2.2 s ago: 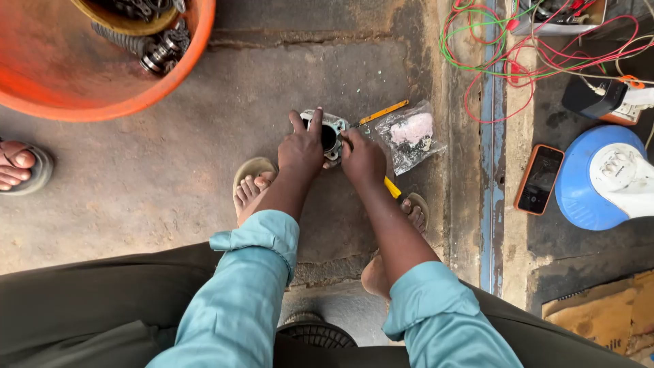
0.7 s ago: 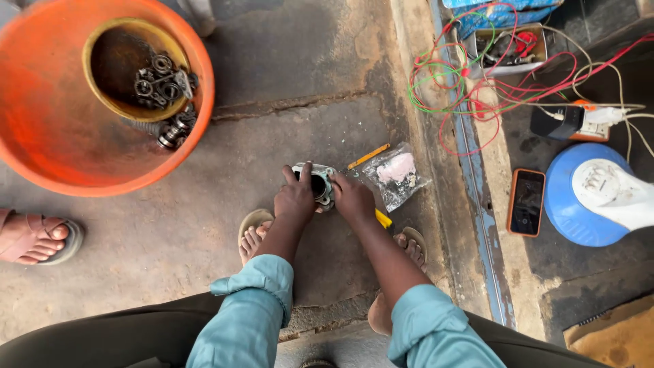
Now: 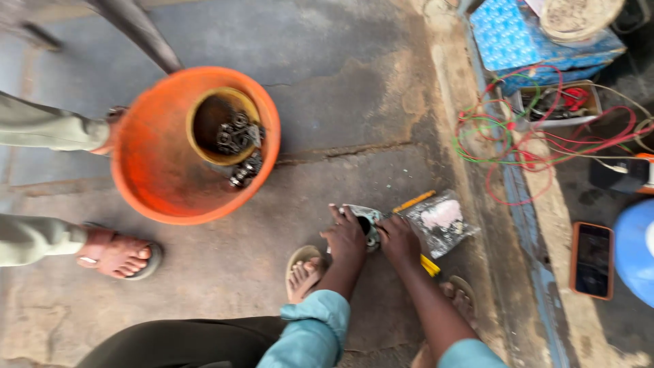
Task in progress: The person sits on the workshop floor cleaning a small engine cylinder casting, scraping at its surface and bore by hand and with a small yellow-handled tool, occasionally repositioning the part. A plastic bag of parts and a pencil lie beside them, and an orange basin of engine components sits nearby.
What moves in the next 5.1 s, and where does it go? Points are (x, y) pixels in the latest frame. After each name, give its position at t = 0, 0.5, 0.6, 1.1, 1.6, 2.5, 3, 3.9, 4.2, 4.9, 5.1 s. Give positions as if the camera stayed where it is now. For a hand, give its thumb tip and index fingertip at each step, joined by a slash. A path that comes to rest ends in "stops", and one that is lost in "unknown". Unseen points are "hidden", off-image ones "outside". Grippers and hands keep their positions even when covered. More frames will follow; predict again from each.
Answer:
yellow-handled scraping knife: (426, 263) (419, 255) (419, 253) (425, 258) (423, 248) (420, 264) (437, 262) (429, 250) stops
left hand: (354, 229)/(342, 204) (352, 236)/(339, 202) (359, 246)/(341, 201) (359, 245)/(339, 195) (360, 247)/(336, 198) (361, 248)/(337, 199) (363, 251)/(339, 201) (363, 244)/(332, 202) (365, 250)/(339, 203) (356, 245)/(340, 199) (349, 226)/(341, 196)

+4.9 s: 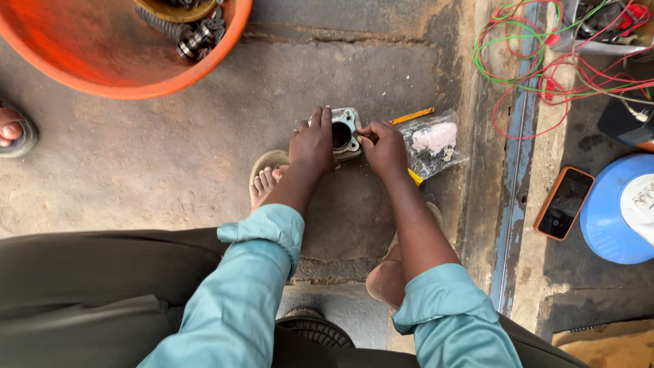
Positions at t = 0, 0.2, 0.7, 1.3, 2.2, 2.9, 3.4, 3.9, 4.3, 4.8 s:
metal engine cylinder casting: (340, 135) (343, 134) (344, 133) (343, 134) (343, 134) (344, 134) (344, 135) (343, 136) (343, 135) (342, 150)
yellow-handled scraping knife: (413, 176) (411, 177) (409, 182) (404, 180) (407, 184) (413, 174) (413, 180) (399, 188) (409, 170) (413, 171)
left hand: (336, 164)/(326, 107) (331, 140)/(326, 103) (334, 143)/(336, 108) (335, 145)/(337, 108) (334, 147)/(335, 107) (333, 148)/(336, 109) (333, 148)/(336, 111) (335, 147)/(336, 111) (332, 148)/(337, 112) (323, 154)/(348, 128)

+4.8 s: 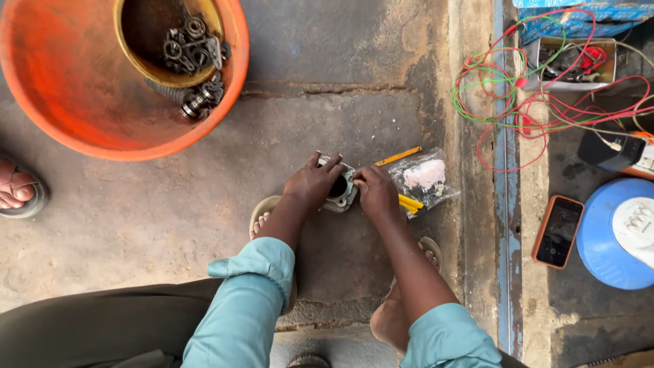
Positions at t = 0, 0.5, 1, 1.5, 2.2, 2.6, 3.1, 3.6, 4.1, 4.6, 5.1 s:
metal engine cylinder casting: (337, 185) (335, 184) (336, 179) (335, 180) (340, 171) (339, 168) (336, 172) (341, 169) stops
yellow-handled scraping knife: (406, 202) (403, 210) hidden hidden (402, 212) (402, 212) (400, 216) (398, 220) (396, 223) (403, 221) hidden
left hand: (319, 190)/(341, 164) (318, 194)/(324, 154) (319, 173)/(325, 147) (316, 199)/(324, 145) (315, 191)/(330, 155) (322, 191)/(326, 152) (319, 181)/(327, 148) (322, 173)/(326, 147) (321, 167)/(321, 145) (322, 168)/(323, 143) (325, 165)/(320, 148)
right hand: (356, 179)/(358, 173) (356, 179)/(358, 173) (353, 186)/(354, 179) (351, 182)/(353, 175) (362, 169)/(366, 163) (362, 172)/(364, 166) (358, 171)/(361, 164) (358, 175)/(360, 168) (359, 173)/(361, 166) (361, 170)/(365, 164) (359, 164)/(362, 160)

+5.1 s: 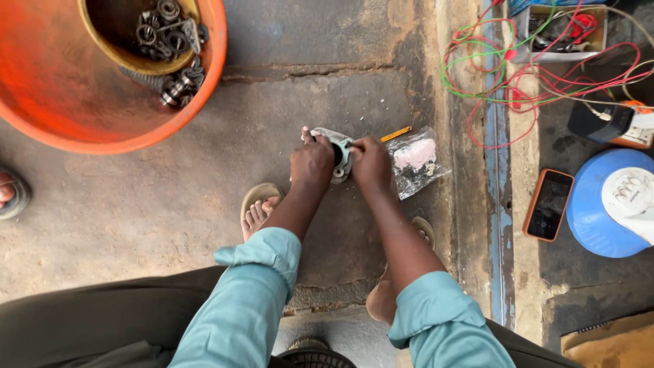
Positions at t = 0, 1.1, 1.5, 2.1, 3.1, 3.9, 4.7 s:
right hand: (353, 152)/(356, 148) (357, 142)/(358, 138) (359, 146)/(363, 143) (356, 151)/(361, 147) (366, 147)/(370, 144) (359, 152)/(362, 150) (367, 149)/(371, 145)

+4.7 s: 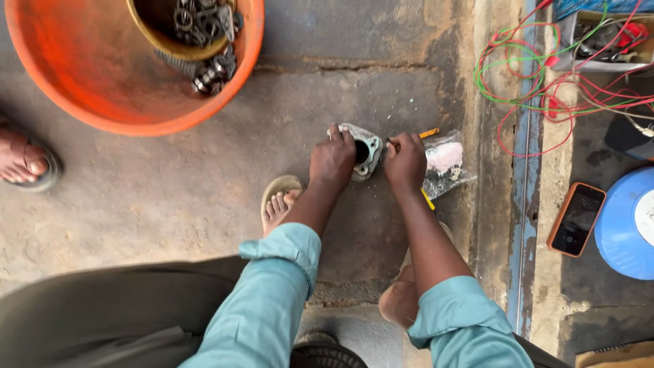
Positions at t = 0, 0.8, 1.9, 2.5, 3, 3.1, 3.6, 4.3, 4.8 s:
left hand: (340, 154)/(341, 132) (340, 159)/(342, 141) (342, 158)/(343, 133) (340, 178)/(342, 148) (339, 165)/(347, 143) (354, 166)/(346, 156) (356, 167)/(344, 152) (353, 150)/(350, 156) (353, 152)/(352, 150)

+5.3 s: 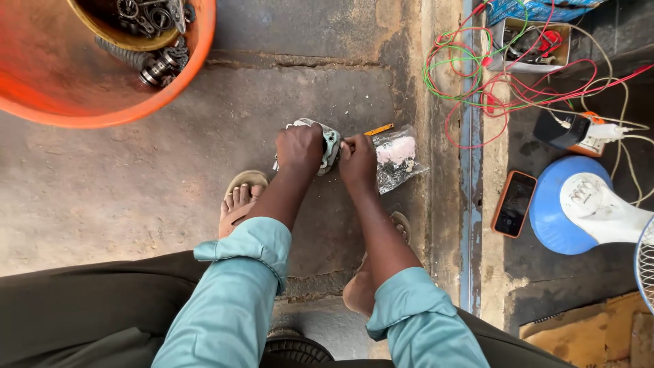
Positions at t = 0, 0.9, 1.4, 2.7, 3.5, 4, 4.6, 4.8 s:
right hand: (341, 145)/(345, 142) (337, 148)/(342, 146) (346, 144)/(350, 143) (345, 141)/(348, 136) (336, 147)/(340, 144) (344, 143)/(349, 140) (357, 136)/(360, 134) (352, 141)/(357, 136)

